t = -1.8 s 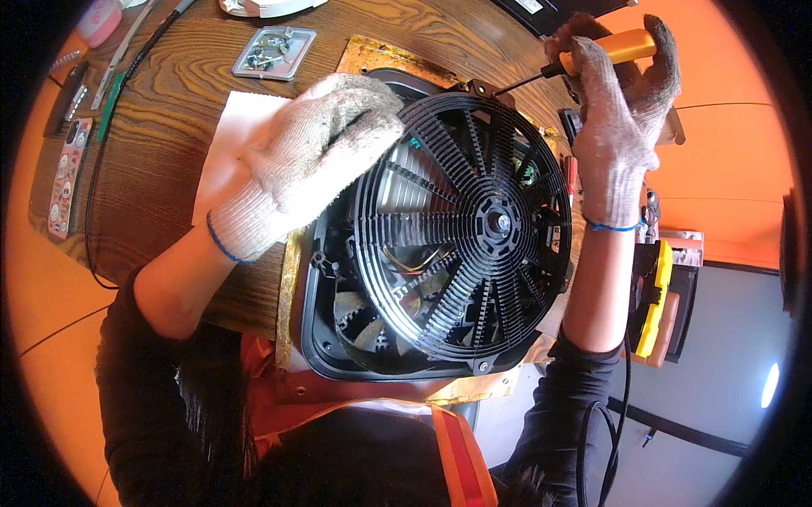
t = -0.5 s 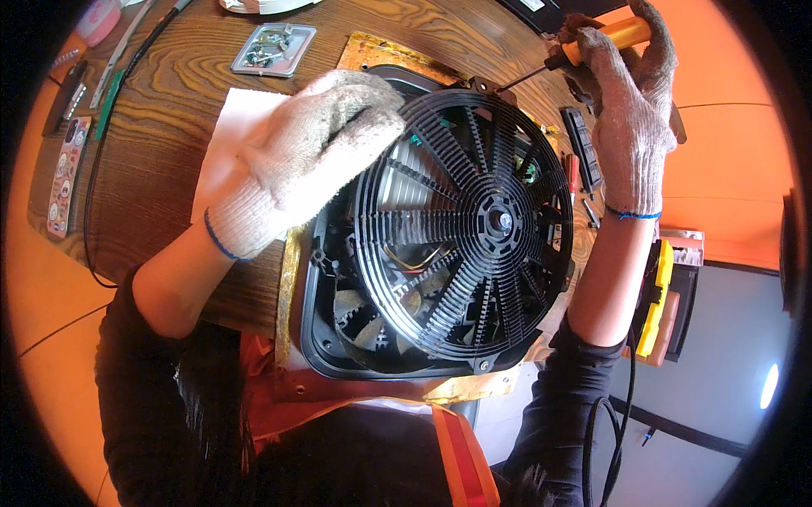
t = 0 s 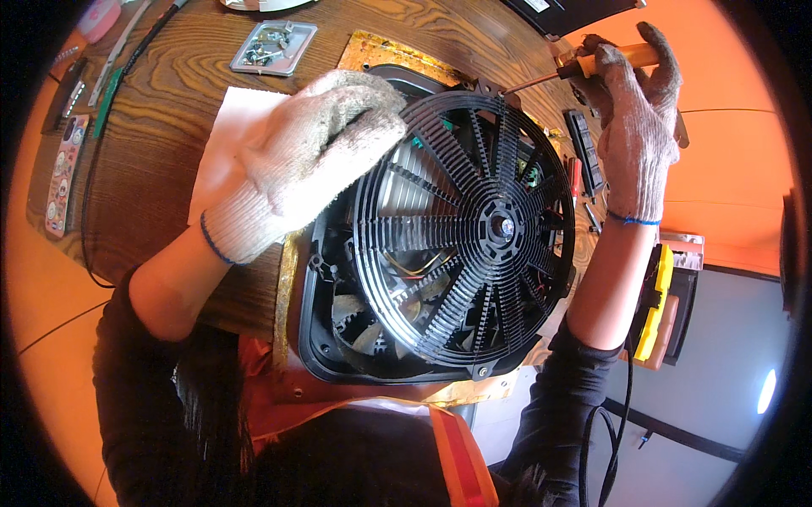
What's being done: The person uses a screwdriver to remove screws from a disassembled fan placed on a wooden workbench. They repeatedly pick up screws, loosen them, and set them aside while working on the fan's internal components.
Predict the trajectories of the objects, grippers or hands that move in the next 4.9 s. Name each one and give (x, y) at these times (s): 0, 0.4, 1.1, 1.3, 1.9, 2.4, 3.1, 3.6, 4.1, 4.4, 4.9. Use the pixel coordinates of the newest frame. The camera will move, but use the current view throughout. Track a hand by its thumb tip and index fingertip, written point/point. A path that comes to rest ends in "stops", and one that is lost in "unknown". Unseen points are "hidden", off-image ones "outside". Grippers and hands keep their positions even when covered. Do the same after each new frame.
yellow-handled screwdriver: (589, 65) (583, 57) (590, 71) (586, 62) (588, 69) (593, 103) (623, 221) (605, 210) (599, 212) (596, 212) (590, 210)
left hand: (392, 135)/(389, 107) (386, 135)/(385, 108) (384, 131)/(398, 100) (386, 134)/(385, 109) (389, 134)/(390, 108) (386, 127)/(391, 95) (223, 36)/(221, 21) (267, 43)/(277, 28) (244, 18)/(249, 3) (239, 18)/outside (255, 28)/(263, 8)
right hand: (610, 63)/(635, 39) (601, 38)/(661, 14) (580, 51)/(655, 34) (585, 58)/(649, 25) (584, 49)/(658, 41) (607, 86)/(650, 92) (631, 222)/(618, 203) (612, 212)/(601, 196) (611, 210)/(598, 195) (612, 209)/(596, 195) (605, 206)/(590, 192)

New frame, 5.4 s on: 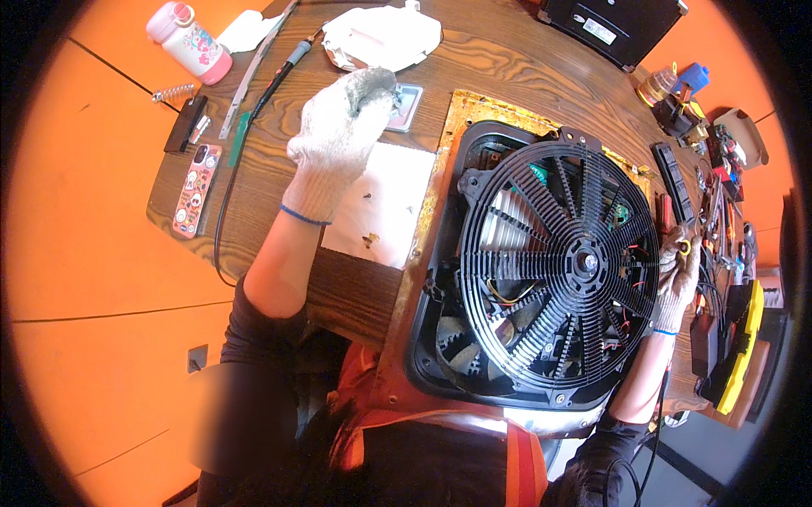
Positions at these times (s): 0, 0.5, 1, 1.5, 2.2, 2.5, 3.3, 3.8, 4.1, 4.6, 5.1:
yellow-handled screwdriver: (683, 247) (682, 250) (683, 250) (683, 249) (683, 252) (684, 254) (686, 252) (689, 258) (691, 262) stops

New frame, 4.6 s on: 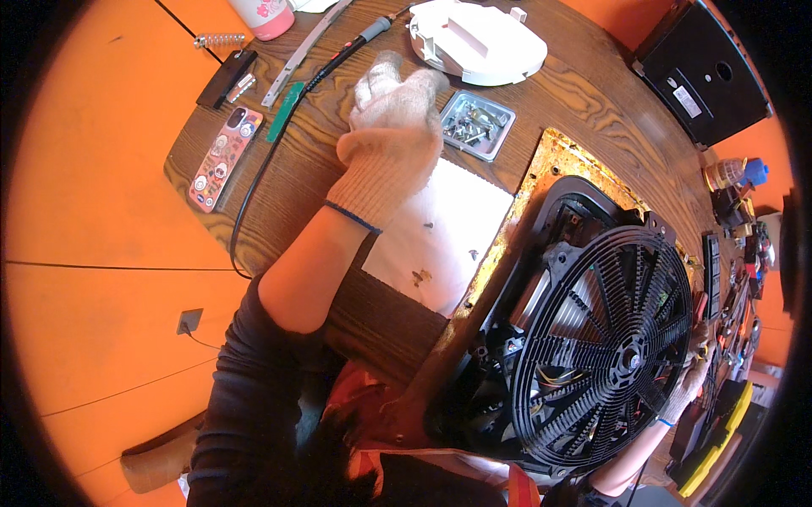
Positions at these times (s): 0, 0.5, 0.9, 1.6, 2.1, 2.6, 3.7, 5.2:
left hand: (418, 104)/(431, 88) (416, 131)/(426, 129) (417, 116)/(441, 113) (404, 108)/(437, 105) (406, 114)/(430, 118) (414, 112)/(432, 115) (407, 99)/(421, 88) (417, 119)/(433, 116)

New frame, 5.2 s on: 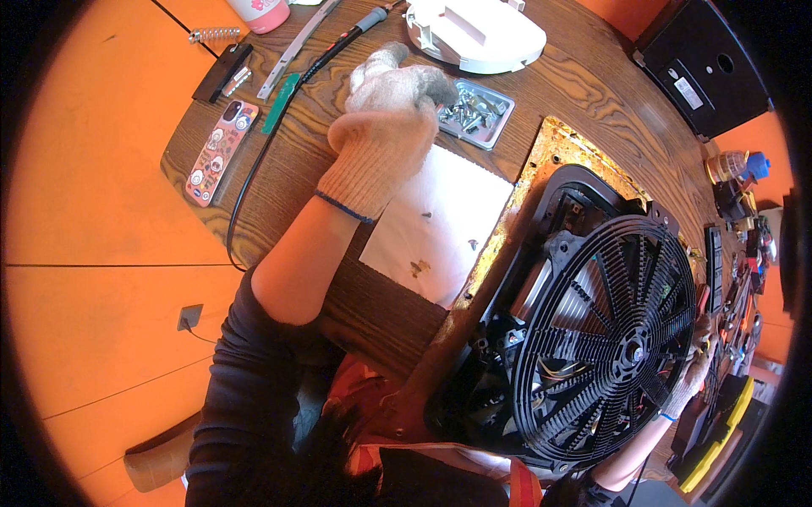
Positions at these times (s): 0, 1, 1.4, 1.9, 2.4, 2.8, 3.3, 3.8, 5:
left hand: (414, 108)/(431, 105) (420, 107)/(432, 102) (420, 108)/(430, 103) (422, 106)/(430, 100) (414, 108)/(434, 104) (419, 106)/(444, 98) (418, 108)/(441, 88) stops

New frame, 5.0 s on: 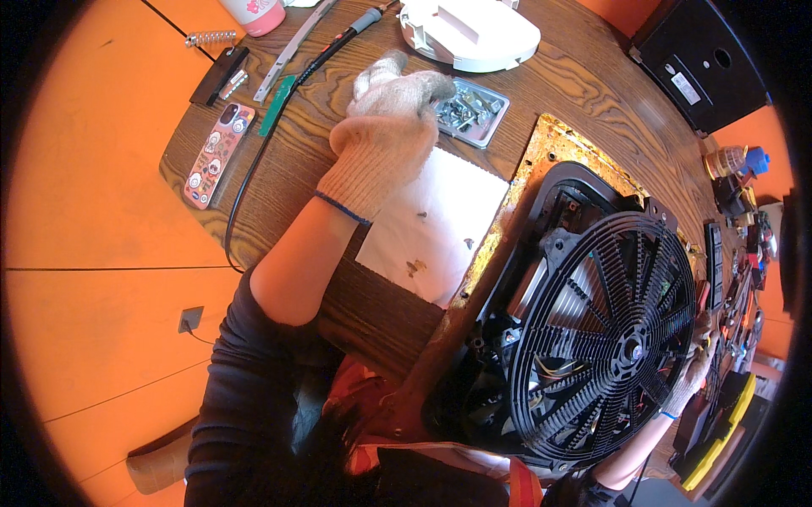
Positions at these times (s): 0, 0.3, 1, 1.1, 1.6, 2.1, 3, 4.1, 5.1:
left hand: (417, 104)/(435, 92) (416, 105)/(434, 91) (416, 113)/(438, 103) (417, 112)/(439, 103) (414, 111)/(438, 100) (412, 110)/(438, 100) (415, 93)/(428, 85) (408, 84)/(414, 59) (406, 97)/(426, 96)

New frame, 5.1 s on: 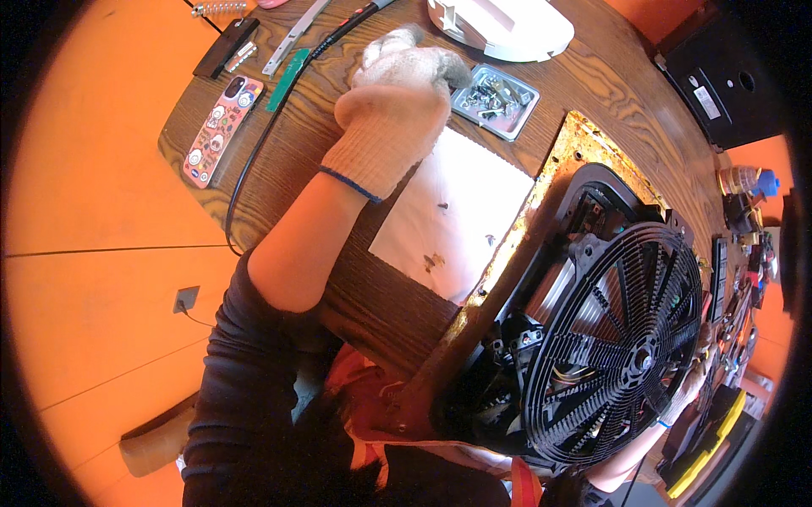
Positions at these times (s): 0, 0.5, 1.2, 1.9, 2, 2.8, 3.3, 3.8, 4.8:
yellow-handled screwdriver: (704, 356) (702, 356) (701, 357) (701, 358) (701, 358) (700, 353) (745, 355) (584, 32) (558, 32)
left hand: (428, 79)/(448, 80) (421, 82)/(434, 81) (432, 77)/(467, 64) (441, 77)/(458, 66) (440, 79)/(451, 65) (462, 80)/(474, 67) (446, 60)/(458, 46) (426, 38)/(437, 5) (435, 28)/outside
right hand: (709, 340)/(704, 319) (708, 343)/(704, 322) (706, 346)/(702, 325) (703, 347)/(700, 326) (703, 346)/(700, 325) (704, 343)/(702, 322) (750, 353)/(751, 317) outside outside

